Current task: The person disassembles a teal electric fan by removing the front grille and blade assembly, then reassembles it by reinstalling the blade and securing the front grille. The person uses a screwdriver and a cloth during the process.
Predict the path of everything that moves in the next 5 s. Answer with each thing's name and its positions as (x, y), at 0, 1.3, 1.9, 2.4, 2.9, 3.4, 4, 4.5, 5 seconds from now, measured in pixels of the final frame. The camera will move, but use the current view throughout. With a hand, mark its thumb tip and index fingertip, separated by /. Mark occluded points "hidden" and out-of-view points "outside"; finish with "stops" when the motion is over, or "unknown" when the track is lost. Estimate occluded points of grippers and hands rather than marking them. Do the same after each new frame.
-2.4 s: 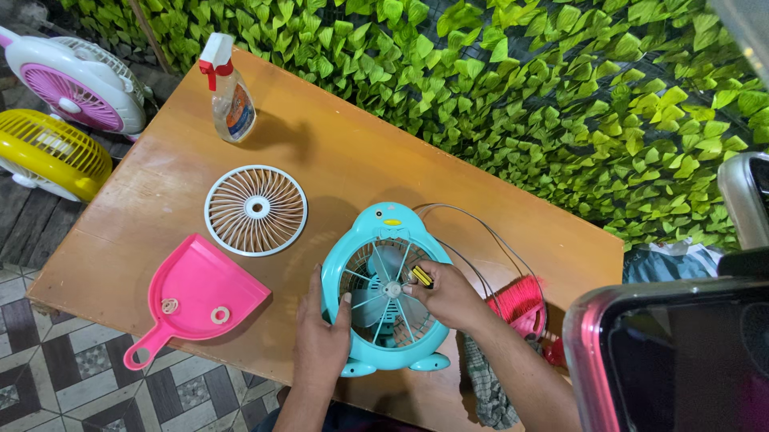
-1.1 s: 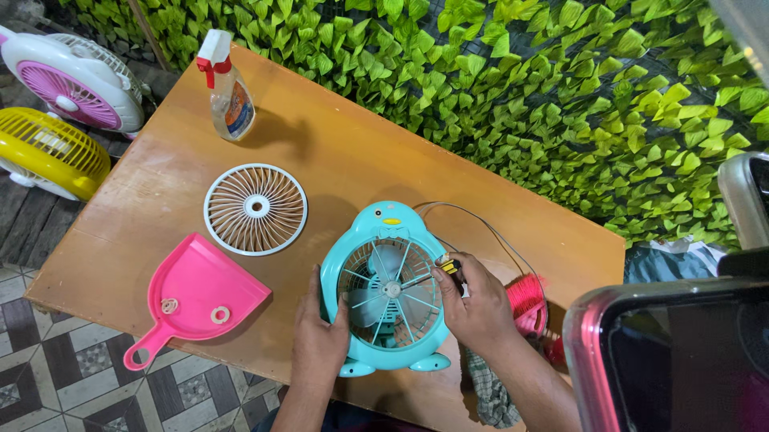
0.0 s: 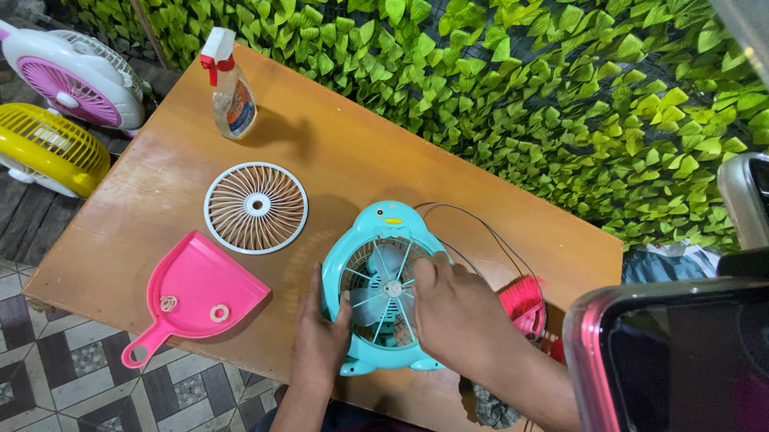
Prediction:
yellow and black screwdriver: hidden hidden hidden (480, 337) (467, 331) (453, 334) (474, 337) (489, 340) (515, 368)
left hand: (346, 296)/(314, 264) (344, 296)/(312, 264) (323, 305)/(293, 281) (163, 332)/(151, 322) (175, 319)/(161, 309) (215, 327)/(213, 317) (237, 277)/(211, 240) (263, 261)/(259, 207) (246, 239)/(256, 204)
right hand: (405, 295)/(426, 275) (431, 286)/(438, 271) (553, 314)/(542, 326) (461, 359)/(475, 350) (453, 361)/(477, 347) (452, 352)/(468, 351) (455, 352)/(468, 349) (458, 354)/(473, 346) (486, 355)/(498, 352)

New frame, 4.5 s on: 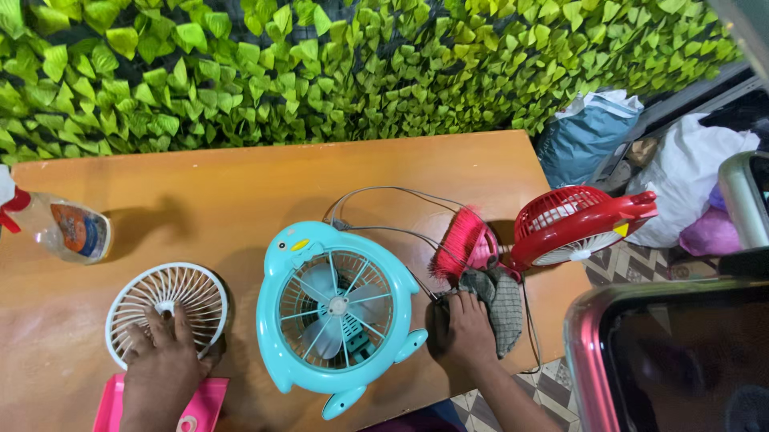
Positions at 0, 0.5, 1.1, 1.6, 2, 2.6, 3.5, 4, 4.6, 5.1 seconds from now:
yellow and black screwdriver: (434, 299) (455, 302) stops
round white fan grille: (166, 314) (164, 314) (428, 327) (379, 338) (368, 349) (385, 336) (394, 354) (379, 370) (364, 361) (380, 356)
gray-green checked cloth: (500, 307) (500, 307) (500, 307) (480, 304) (499, 278) (353, 361) (341, 349) (400, 290) (399, 305) (345, 339)
left hand: (214, 348)/(176, 303) (174, 344)/(160, 306) (382, 371)/(352, 321) (325, 349)/(332, 330) (310, 348)/(323, 333) (326, 348)/(351, 333) (328, 360)/(349, 346) (327, 359)/(348, 353) (302, 358)/(330, 349) (320, 366)/(351, 359)
right hand: (440, 316)/(448, 300) (461, 301)/(471, 292) (469, 329)/(461, 300) (485, 327)/(505, 296) (513, 297)/(524, 284) (405, 376)/(400, 331) (378, 382)/(371, 353) (407, 321)/(407, 296) (418, 338)/(414, 315) (368, 382)/(356, 353)

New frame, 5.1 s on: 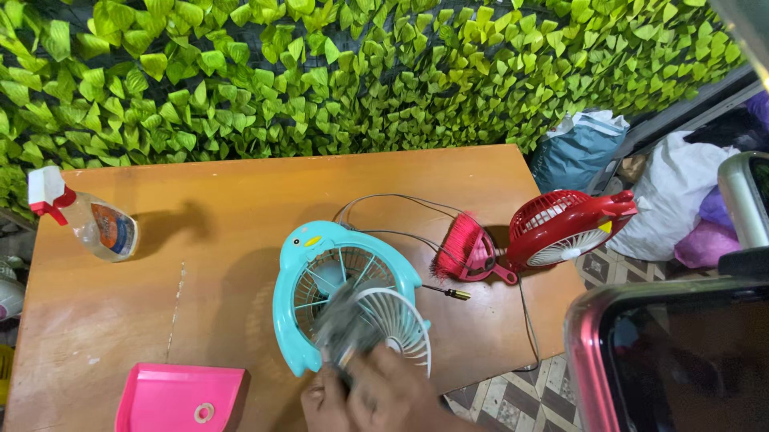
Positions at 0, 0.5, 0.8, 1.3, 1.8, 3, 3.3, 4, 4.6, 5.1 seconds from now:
round white fan grille: (379, 344) (364, 349) (378, 375) (296, 411) (306, 409) (346, 378) (353, 341) (369, 320) (384, 325) (370, 334)
gray-green checked cloth: (346, 329) (330, 362) (450, 296) (291, 339) (286, 364) (297, 368) (320, 353) (358, 328) (352, 314) (366, 321)
left hand: (321, 358)/(351, 355) (304, 361)/(327, 350) (313, 357)/(322, 359) (286, 357)/(300, 356) (260, 378)/(278, 370) (280, 371)/(311, 352) (289, 330)/(330, 325) (306, 317)/(344, 302) (332, 312)/(363, 325) (317, 330)/(349, 329)
right hand: (367, 369)/(356, 342) (377, 393)/(371, 369) (475, 281)/(452, 270) (320, 381)/(316, 345) (304, 388)/(300, 349) (302, 380)/(291, 352) (332, 372)/(330, 335) (377, 330)/(377, 310) (364, 338)/(362, 316) (376, 334)/(376, 318)

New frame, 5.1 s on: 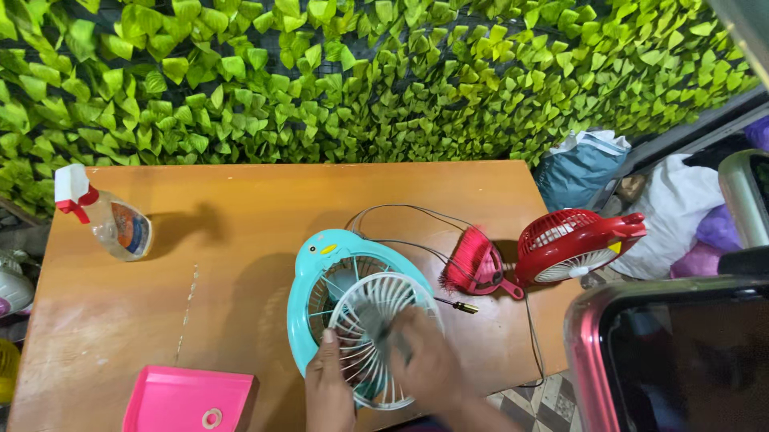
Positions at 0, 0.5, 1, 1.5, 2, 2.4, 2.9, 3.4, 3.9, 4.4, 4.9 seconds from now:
round white fan grille: (384, 340) (395, 291) (382, 294) (372, 317) (337, 319) (335, 356) (387, 290) (371, 306) (362, 311) (367, 307) (368, 307)
gray-green checked cloth: (382, 326) (367, 268) (392, 235) (417, 267) (509, 304) (503, 320) (504, 329) stops
left hand: (332, 333)/(363, 333) (340, 280)/(369, 287) (329, 283)/(360, 288) (316, 312)/(348, 320) (266, 331)/(300, 321) (263, 363)/(275, 350) (339, 344)/(343, 337) (339, 350)/(310, 323) (332, 353)/(314, 315) (366, 336)/(319, 295) (347, 330)/(322, 297)
right hand: (392, 339)/(392, 324) (374, 279)/(373, 262) (389, 253)/(391, 243) (423, 280)/(425, 265) (514, 308)/(523, 298) (486, 338)/(510, 305) (431, 278)/(423, 269) (398, 290)/(416, 268) (383, 310)/(392, 280) (372, 325)/(400, 277) (387, 320)/(399, 276)

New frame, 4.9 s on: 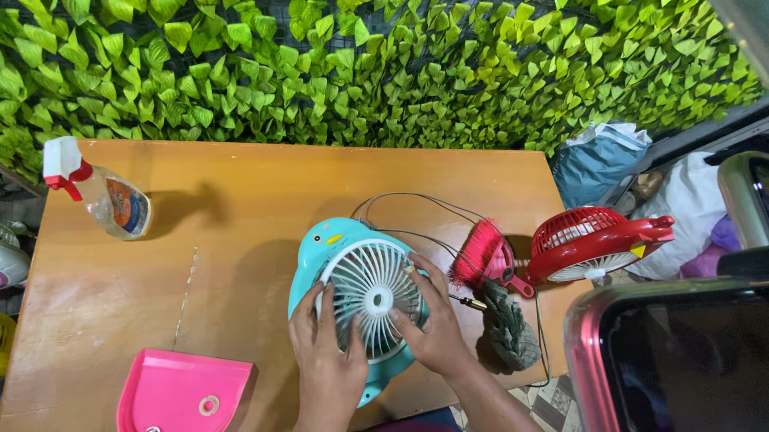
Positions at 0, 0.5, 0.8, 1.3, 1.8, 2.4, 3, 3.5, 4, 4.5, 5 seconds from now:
off-white plastic ring washer: (209, 406) (209, 406) (209, 406) (209, 406) (209, 406) (216, 400) (358, 345) (376, 298) (370, 299) stops
left hand: (353, 322)/(328, 288) (329, 318)/(321, 291) (329, 313)/(316, 282) (343, 298)/(307, 272) (348, 306)/(299, 280) (218, 404)/(196, 392) (352, 352)/(353, 344) (363, 324)/(346, 294) stops
right hand: (394, 314)/(409, 269) (413, 299)/(415, 280) (405, 293)/(405, 275) (383, 300)/(394, 270) (391, 307)/(412, 270) (430, 319)/(436, 298) (402, 337)/(401, 312) (384, 296)/(383, 289) (373, 298)/(374, 289) (366, 309)/(380, 292) (364, 308)/(375, 290)

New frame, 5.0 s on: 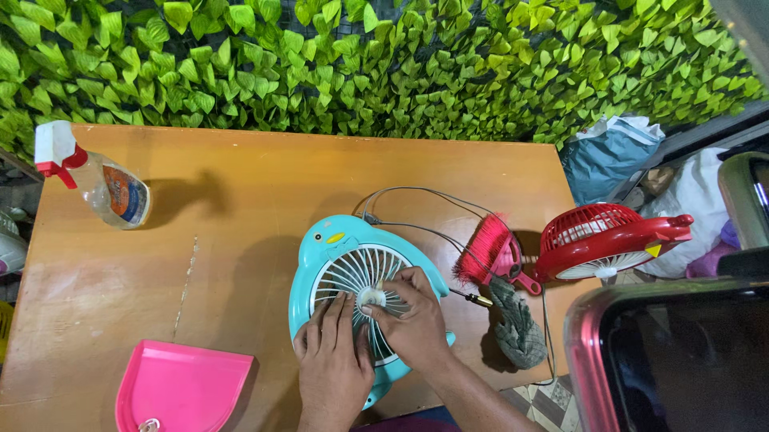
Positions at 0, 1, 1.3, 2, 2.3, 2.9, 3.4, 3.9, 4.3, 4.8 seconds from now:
small off-white cap nut: (149, 426) (149, 426) (150, 427) (309, 357) (365, 311) (402, 270) (395, 278) (393, 285) stops
left hand: (362, 331)/(347, 297) (134, 409)/(125, 403) (127, 406)/(119, 399) (304, 372)/(305, 355) (357, 325)/(357, 314) (369, 306)/(367, 294) (371, 315)/(364, 294) stops
right hand: (365, 310)/(377, 292) (484, 312)/(498, 298) (469, 316)/(483, 300) (468, 315)/(480, 300) (471, 317)/(482, 301) (457, 323)/(467, 298) (459, 321)/(468, 294) stops

